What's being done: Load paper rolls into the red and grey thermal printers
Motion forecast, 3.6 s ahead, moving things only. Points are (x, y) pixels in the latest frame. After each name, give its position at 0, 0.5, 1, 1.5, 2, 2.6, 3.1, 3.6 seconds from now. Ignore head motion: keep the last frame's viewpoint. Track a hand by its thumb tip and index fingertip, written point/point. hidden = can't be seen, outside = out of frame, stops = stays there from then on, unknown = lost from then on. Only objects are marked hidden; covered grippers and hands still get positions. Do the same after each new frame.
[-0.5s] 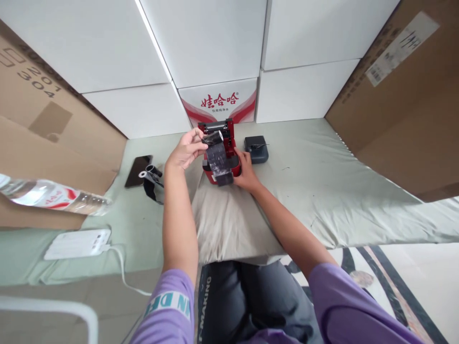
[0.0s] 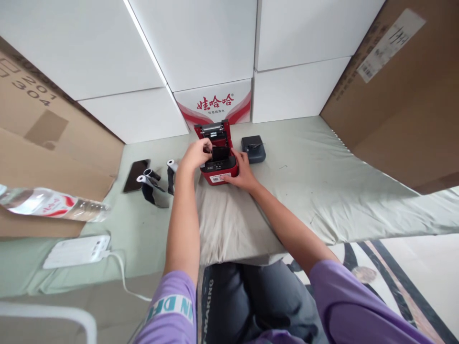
left hand: (210, 157)/(211, 152) (217, 152)/(220, 153) (213, 140)/(213, 148) (208, 131)/(214, 130) (219, 136)/(212, 153) (202, 137)/(202, 150) (171, 159)/(172, 160) unknown
right hand: (220, 179)/(230, 148) (220, 179)/(231, 148) (220, 179)/(231, 149) (220, 179)/(233, 147) (224, 171)/(229, 149) (222, 175)/(231, 146) (228, 170)/(236, 146) (248, 159)/(266, 142)

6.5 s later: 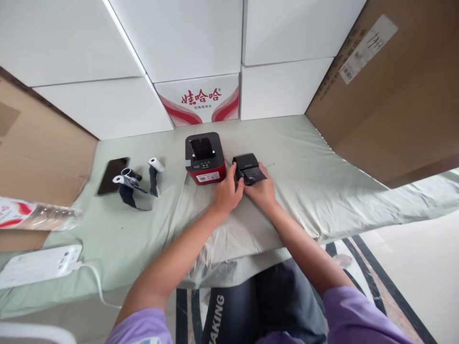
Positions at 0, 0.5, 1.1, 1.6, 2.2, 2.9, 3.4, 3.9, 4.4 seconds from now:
black paper roll: hidden (245, 164) (249, 164) (246, 162) (132, 147) (141, 165) (143, 166) (145, 167) (147, 168)
white paper roll with dark tail: (156, 164) (156, 164) (156, 164) (156, 164) (156, 164) (156, 164) (156, 164) (152, 151) (248, 152)
left hand: (240, 178)/(236, 164) (239, 169)/(238, 156) (244, 163)/(247, 166) (250, 162)/(251, 159) (140, 149)/(139, 140) (145, 167)/(139, 160) (145, 157)/(139, 154) (155, 152)/(150, 147) (250, 155)/(242, 151)

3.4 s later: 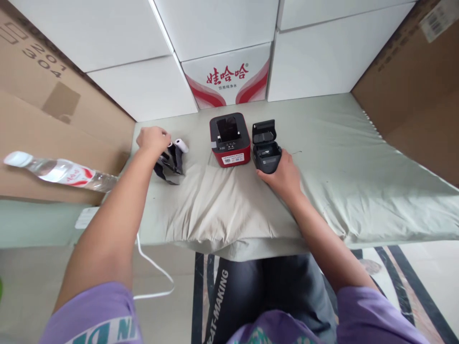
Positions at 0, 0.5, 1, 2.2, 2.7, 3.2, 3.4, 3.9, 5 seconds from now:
white paper roll with dark tail: (181, 145) (179, 132) (273, 135) (269, 150) (269, 150) (269, 150) (269, 150) hidden hidden
left hand: (173, 139)/(167, 136) (181, 133)/(177, 129) (275, 139)/(266, 135) (266, 137)/(269, 139) (262, 136)/(268, 130) (265, 136)/(268, 132) (264, 136)/(271, 132) (260, 148)/(269, 152) (252, 134)/(255, 134)

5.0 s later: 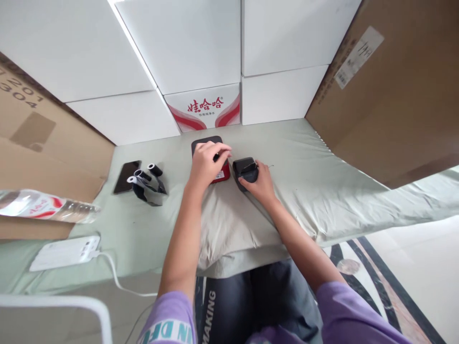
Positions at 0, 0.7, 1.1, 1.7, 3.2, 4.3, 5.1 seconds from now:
left hand: (228, 153)/(231, 154) (192, 189)/(188, 199) (194, 189)/(191, 198) (194, 189)/(191, 198) (233, 183)/(235, 170) (233, 182)/(235, 172) (232, 180)/(234, 169)
right hand: (241, 179)/(253, 160) (237, 185)/(255, 162) (237, 186)/(255, 164) (238, 181)/(254, 163) (238, 176)/(250, 160) (238, 176)/(257, 156) (260, 160)/(249, 153)

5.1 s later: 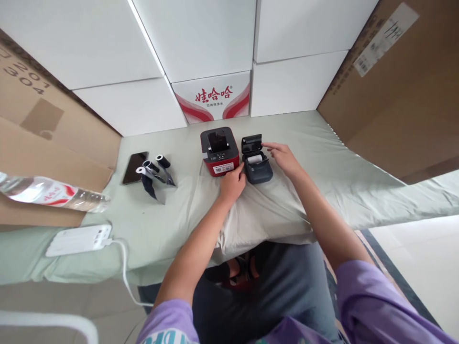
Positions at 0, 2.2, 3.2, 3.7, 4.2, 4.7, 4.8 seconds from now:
small grey thermal printer: (257, 165) (257, 164) (251, 147) (255, 164) stops
slim paper roll with dark tail: (144, 172) (142, 171) (237, 169) (254, 154) (256, 159) (256, 159) hidden
right hand: (270, 153)/(258, 146) (146, 156)/(139, 158) (240, 175)/(234, 153) (255, 157)/(246, 150) (254, 158)/(251, 158) (263, 140)/(260, 134) (260, 145)/(258, 140)

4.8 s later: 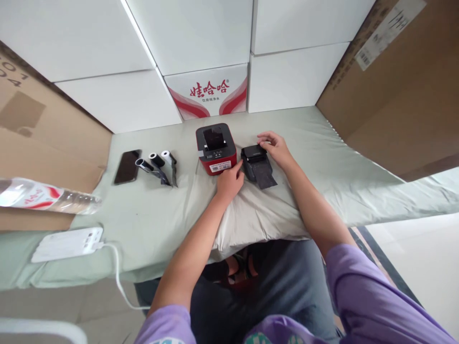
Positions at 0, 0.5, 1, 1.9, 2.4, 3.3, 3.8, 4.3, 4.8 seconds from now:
left hand: (239, 172)/(242, 160) (240, 173)/(240, 157) (242, 174)/(246, 156) (242, 173)/(241, 159) (242, 173)/(242, 159) (242, 173)/(242, 159) (242, 173)/(241, 159) (246, 200)/(249, 196) (230, 170)/(230, 167)
right hand: (258, 142)/(256, 136) (256, 153)/(251, 144) (255, 155)/(250, 147) (256, 149)/(254, 148) stops

